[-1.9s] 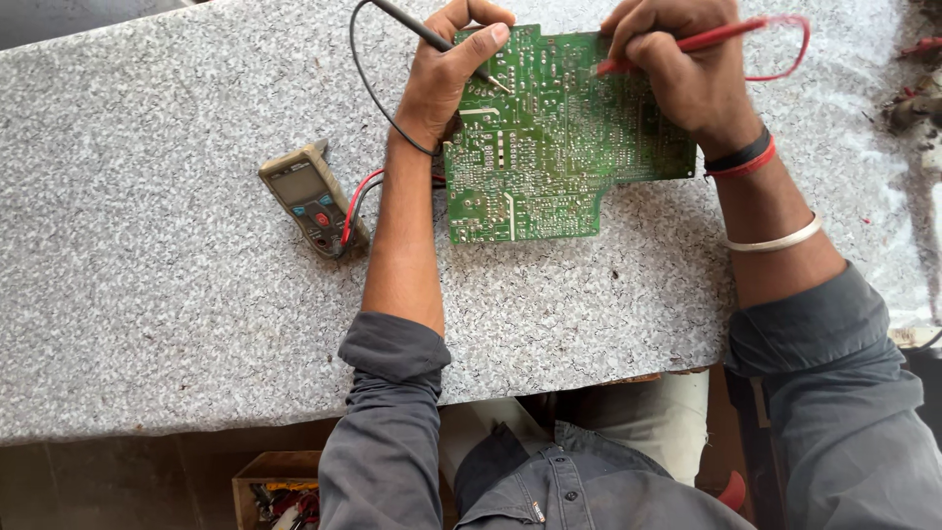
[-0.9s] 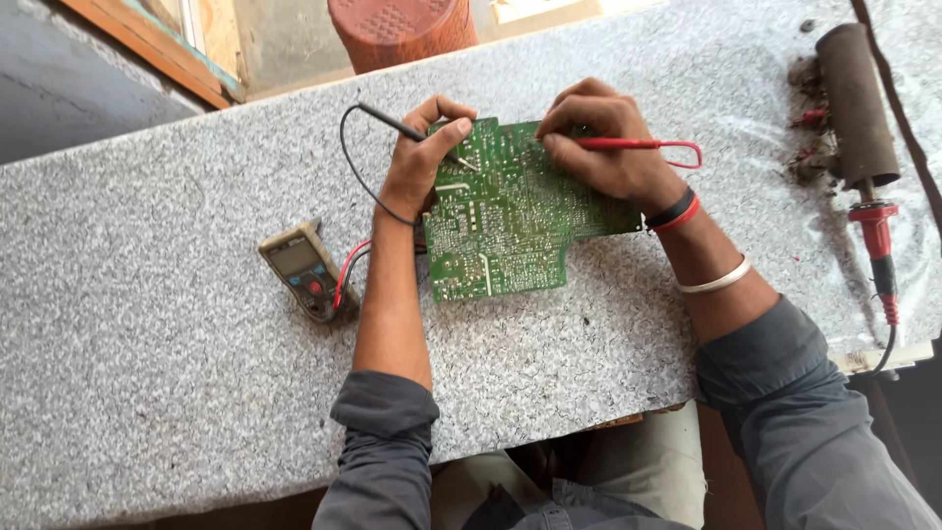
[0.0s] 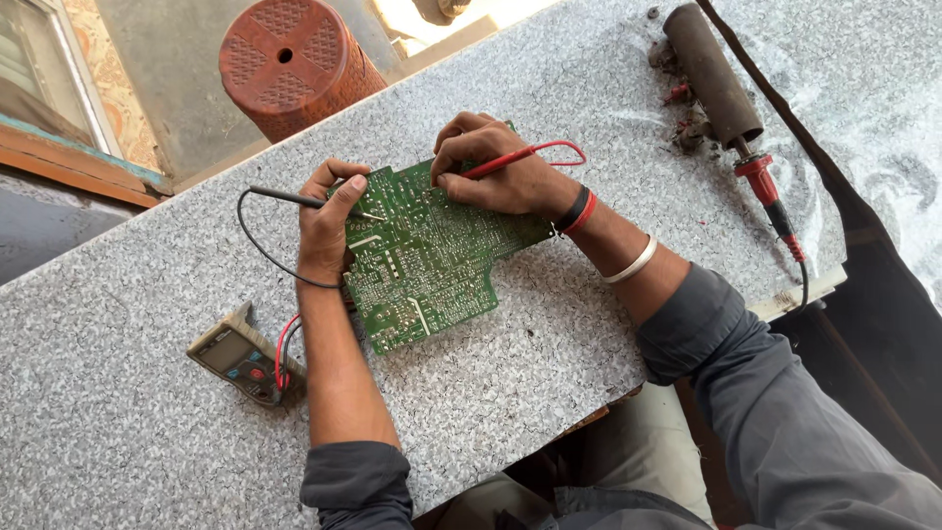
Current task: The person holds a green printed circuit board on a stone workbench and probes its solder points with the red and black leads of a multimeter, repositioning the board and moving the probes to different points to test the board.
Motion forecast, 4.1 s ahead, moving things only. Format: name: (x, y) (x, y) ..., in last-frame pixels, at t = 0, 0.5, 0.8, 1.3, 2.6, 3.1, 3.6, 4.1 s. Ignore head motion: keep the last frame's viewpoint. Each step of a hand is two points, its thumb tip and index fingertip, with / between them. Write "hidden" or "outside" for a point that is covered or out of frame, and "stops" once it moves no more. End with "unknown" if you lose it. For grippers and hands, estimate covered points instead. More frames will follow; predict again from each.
green printed circuit board: (437, 247) (425, 247) (427, 246) (407, 245) (396, 235) (387, 241) stops
black multimeter probe: (316, 203) (301, 206) (304, 206) (286, 213) (285, 204) (271, 209) (272, 207) (263, 213)
red multimeter probe: (490, 165) (474, 170) (464, 173) (475, 141) (413, 213) (398, 218) (391, 209) (407, 167)
left hand: (362, 179)/(365, 176) (349, 181)/(351, 180) (348, 182)/(353, 181) (329, 193)/(334, 189) (323, 190)/(330, 197) (316, 190)/(323, 185) (314, 193)/(322, 184) (306, 195)/(318, 187)
right hand: (444, 188)/(441, 183) (430, 188)/(427, 186) (414, 177)/(412, 171) (421, 136)/(424, 134) (373, 236)/(372, 225) (366, 240)/(361, 227) (359, 229)/(360, 219) (372, 173)/(371, 172)

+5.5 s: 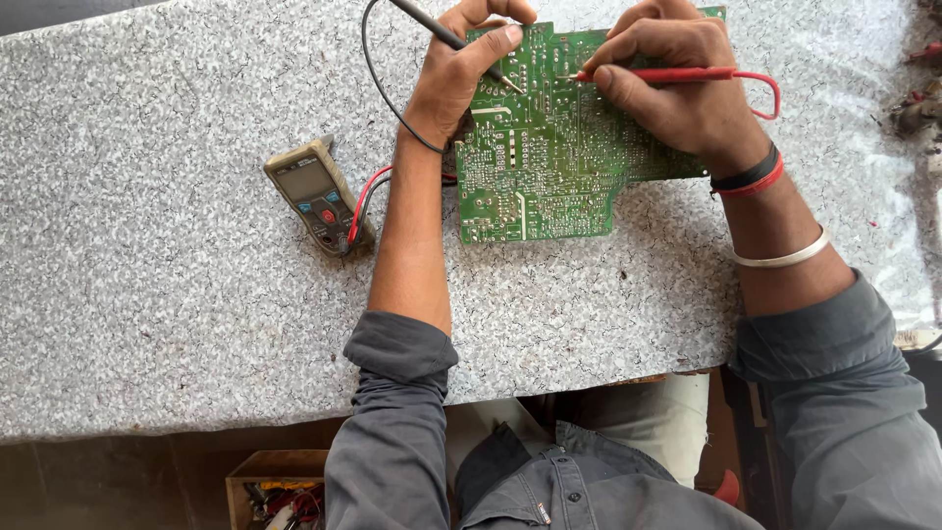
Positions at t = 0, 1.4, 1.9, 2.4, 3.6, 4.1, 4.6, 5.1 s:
red multimeter probe: (653, 75) (741, 26) (731, 28) (729, 29) (721, 34) (728, 33) (716, 36) (751, 33)
right hand: (602, 73)/(597, 70) (707, 33)/(679, 47) (709, 24)/(679, 42) (706, 27)/(676, 39) (682, 28)/(666, 48) (692, 29)/(673, 43) (693, 33)/(670, 56) (720, 10)/(700, 31)

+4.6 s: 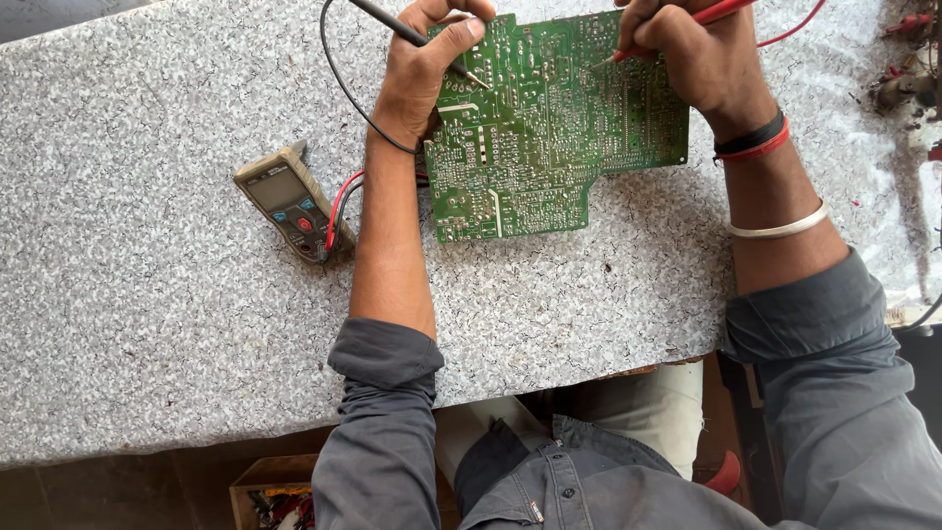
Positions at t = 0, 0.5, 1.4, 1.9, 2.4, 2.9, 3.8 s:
black multimeter probe: (417, 38) (416, 36) (426, 37) (431, 46) stops
red multimeter probe: (680, 24) (713, 20) (601, 90) (611, 93) (611, 92) (614, 90) (606, 91)
left hand: (473, 34)/(484, 23) (475, 31)/(488, 23) (468, 27)/(463, 47) (468, 32)/(471, 42) stops
right hand: (656, 22)/(635, 46) outside/(662, 20) (558, 109)/(559, 97) (584, 116)/(566, 109) (583, 114)/(568, 107) (583, 112)/(574, 111) (574, 111)/(566, 110)

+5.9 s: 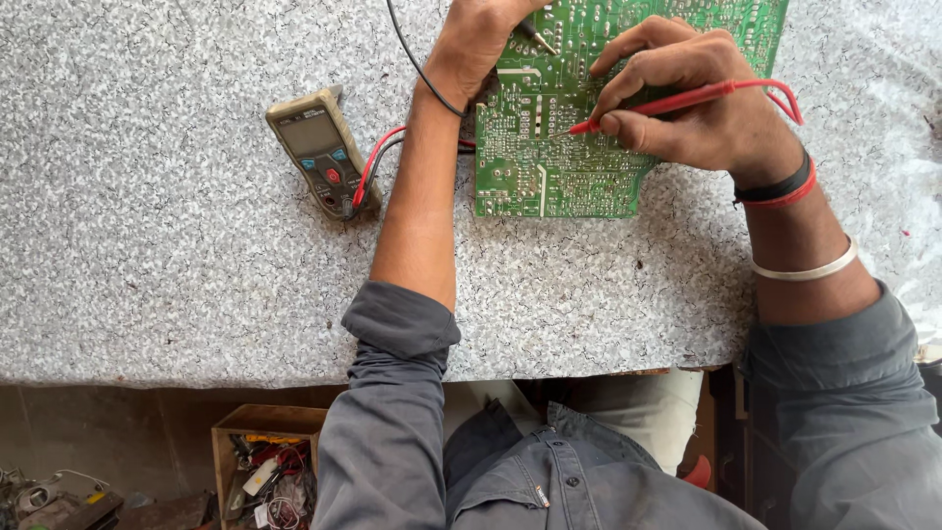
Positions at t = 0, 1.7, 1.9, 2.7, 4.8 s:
black multimeter probe: (515, 18) (501, 18) (499, 17) (503, 10) outside
red multimeter probe: (648, 109) hidden hidden (724, 71) hidden
left hand: (549, 10)/outside (538, 11)/(538, 14) (535, 9)/(536, 17) (537, 1)/(539, 16) outside

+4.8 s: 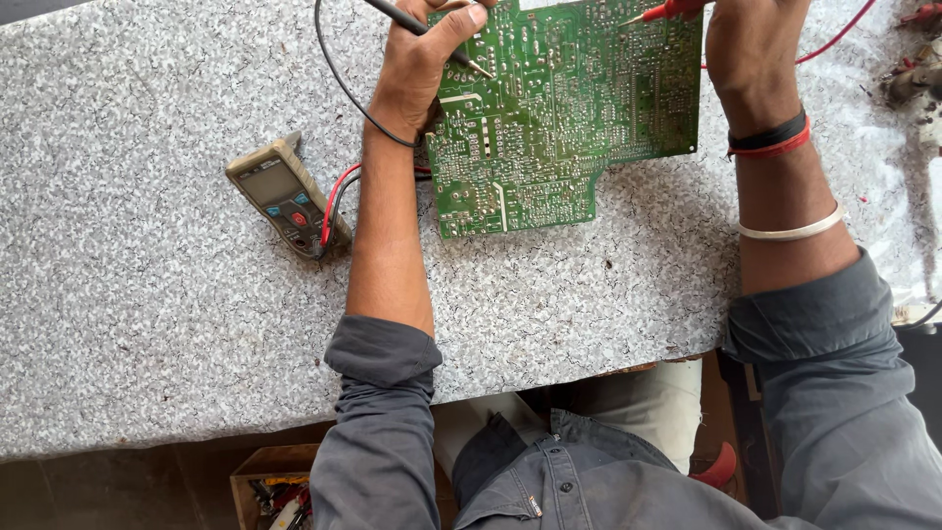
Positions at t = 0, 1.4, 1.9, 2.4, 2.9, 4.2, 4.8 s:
green printed circuit board: (556, 112) (563, 116) (559, 114) (565, 115) (571, 116) (561, 116) (662, 291)
black multimeter probe: (418, 28) (423, 30) (417, 28) (422, 26) (422, 12) (417, 8) (537, 176)
red multimeter probe: hidden hidden hidden hidden outside (688, 4) (787, 189)
left hand: (474, 23)/(483, 13) (484, 22)/(496, 11) (482, 16)/(496, 3) (488, 13)/(495, 6) outside outside (658, 152)/(675, 133)

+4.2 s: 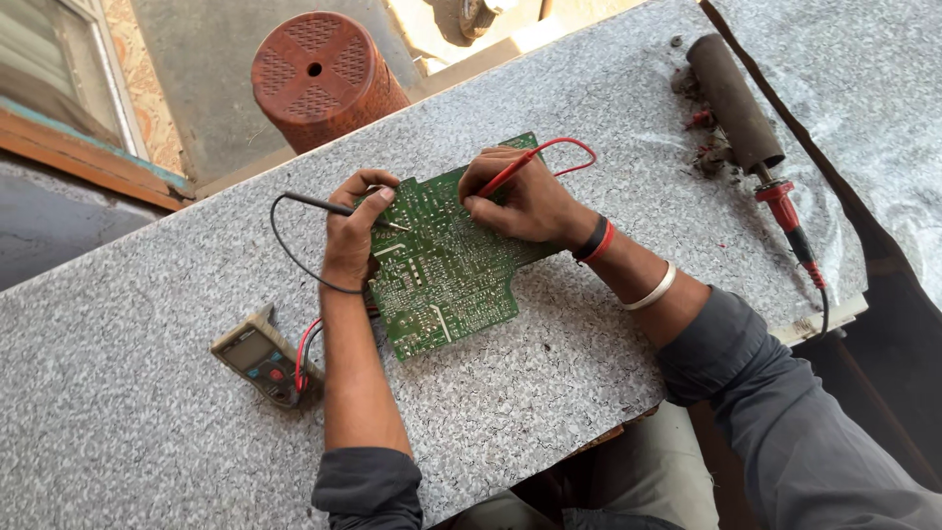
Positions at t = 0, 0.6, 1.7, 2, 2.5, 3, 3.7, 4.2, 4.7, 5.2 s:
green printed circuit board: (462, 250) (545, 356) outside outside outside outside outside outside outside outside
black multimeter probe: (344, 211) (425, 300) outside (431, 513) (375, 491) (361, 496) (387, 495) (390, 494) (378, 462) (341, 493)
red multimeter probe: (503, 175) (580, 270) outside outside outside outside outside outside outside outside
left hand: (389, 193)/(393, 185) (495, 268)/(504, 253) outside (538, 483)/(558, 442) (477, 464)/(516, 418) (429, 471)/(488, 419) (385, 448)/(484, 403) (352, 437)/(479, 413) (430, 424)/(491, 389) (406, 480)/(492, 433)
right hand: (473, 208)/(473, 200) (538, 307)/(530, 301) outside outside outside outside outside outside outside outside

